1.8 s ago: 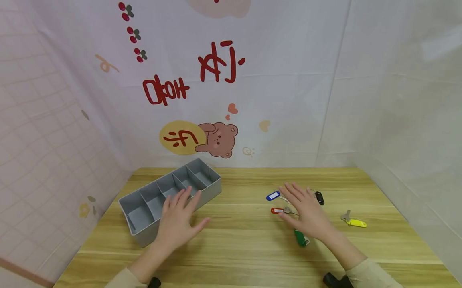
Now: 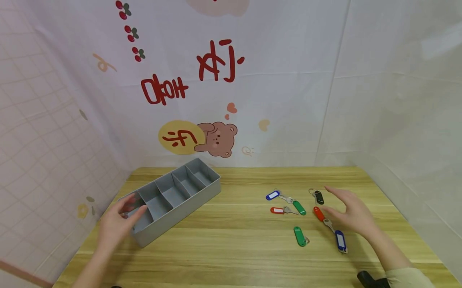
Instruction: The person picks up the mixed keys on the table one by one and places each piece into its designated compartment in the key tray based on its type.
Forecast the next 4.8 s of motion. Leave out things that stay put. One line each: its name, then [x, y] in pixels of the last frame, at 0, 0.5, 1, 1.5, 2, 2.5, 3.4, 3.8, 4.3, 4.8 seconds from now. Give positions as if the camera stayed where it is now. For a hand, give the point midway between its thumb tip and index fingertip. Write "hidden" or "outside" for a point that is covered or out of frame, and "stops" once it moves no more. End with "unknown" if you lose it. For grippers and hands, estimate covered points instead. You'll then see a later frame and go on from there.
gray five-compartment tray: [169, 199] [169, 199] [169, 199] [170, 198] [177, 200] [191, 205] [212, 209] [217, 211] stops
left hand: [139, 201] [123, 204] [119, 209] [123, 214] [127, 212] [139, 210] [162, 205] [168, 204] [171, 203] [172, 202]
right hand: [326, 199] [338, 199] [348, 201] [356, 203] [360, 206] [359, 210] [358, 216] [357, 216] [354, 219] [351, 221]

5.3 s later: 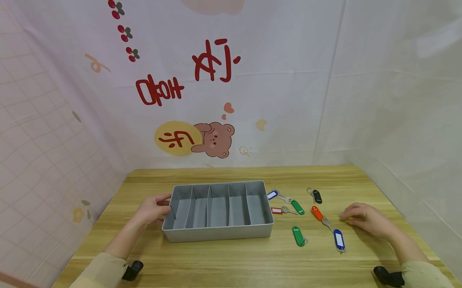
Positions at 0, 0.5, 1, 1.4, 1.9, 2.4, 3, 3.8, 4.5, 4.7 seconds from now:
key with yellow tag: [349, 219] [346, 218] [351, 220] [343, 217] [335, 209] [326, 205] [308, 200] [282, 195] [260, 192] [255, 192]
right hand: [347, 222] [349, 219] [347, 213] [346, 208] [341, 202] [331, 197] [313, 194] [286, 188] [263, 184] [258, 185]

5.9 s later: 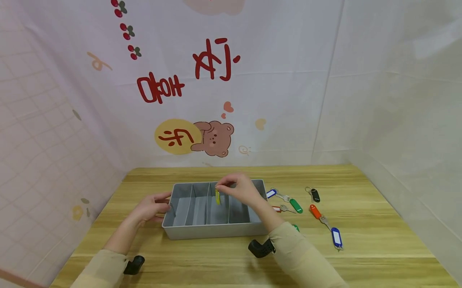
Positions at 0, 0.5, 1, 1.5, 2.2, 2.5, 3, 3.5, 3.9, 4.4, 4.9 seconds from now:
key with yellow tag: [217, 196] [203, 198] [191, 195] [182, 195] [180, 201] [183, 209] stops
right hand: [216, 189] [200, 191] [187, 187] [179, 187] [179, 192] [181, 189] [182, 188] [184, 188] [189, 188] [196, 189] [207, 191]

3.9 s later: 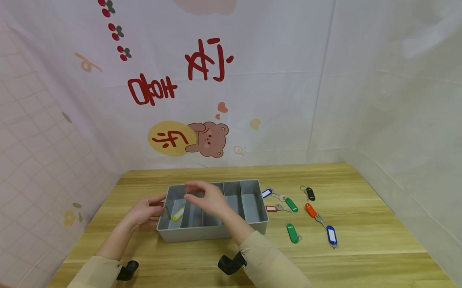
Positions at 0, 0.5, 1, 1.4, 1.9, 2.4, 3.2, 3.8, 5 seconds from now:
right hand: [184, 191] [191, 192] [203, 194] [215, 195] [234, 194] [254, 192] [285, 190] [299, 187] [312, 183]

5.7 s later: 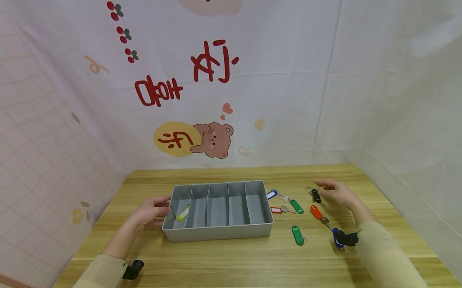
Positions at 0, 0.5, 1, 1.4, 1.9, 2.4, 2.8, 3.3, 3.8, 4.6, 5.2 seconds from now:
key with black tag: [315, 194] [315, 194] [315, 195] [315, 196] [314, 199] [314, 198] [317, 194] [318, 186] [316, 182] [307, 173] [299, 172]
right hand: [318, 188] [317, 190] [316, 191] [315, 194] [315, 195] [316, 192] [320, 186] [322, 179] [319, 175] [311, 166] [303, 164]

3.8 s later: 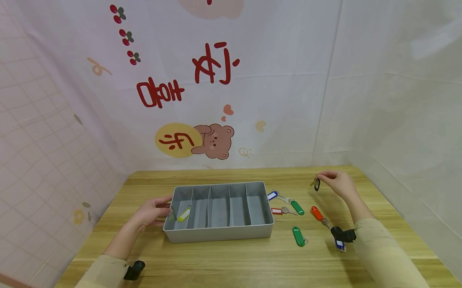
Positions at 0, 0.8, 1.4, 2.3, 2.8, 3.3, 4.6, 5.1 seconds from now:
key with black tag: [316, 183] [307, 174] [300, 173] [291, 173] [282, 175] [273, 177] [241, 189] [230, 194]
right hand: [320, 176] [311, 167] [304, 166] [295, 166] [285, 167] [275, 170] [241, 182] [228, 186]

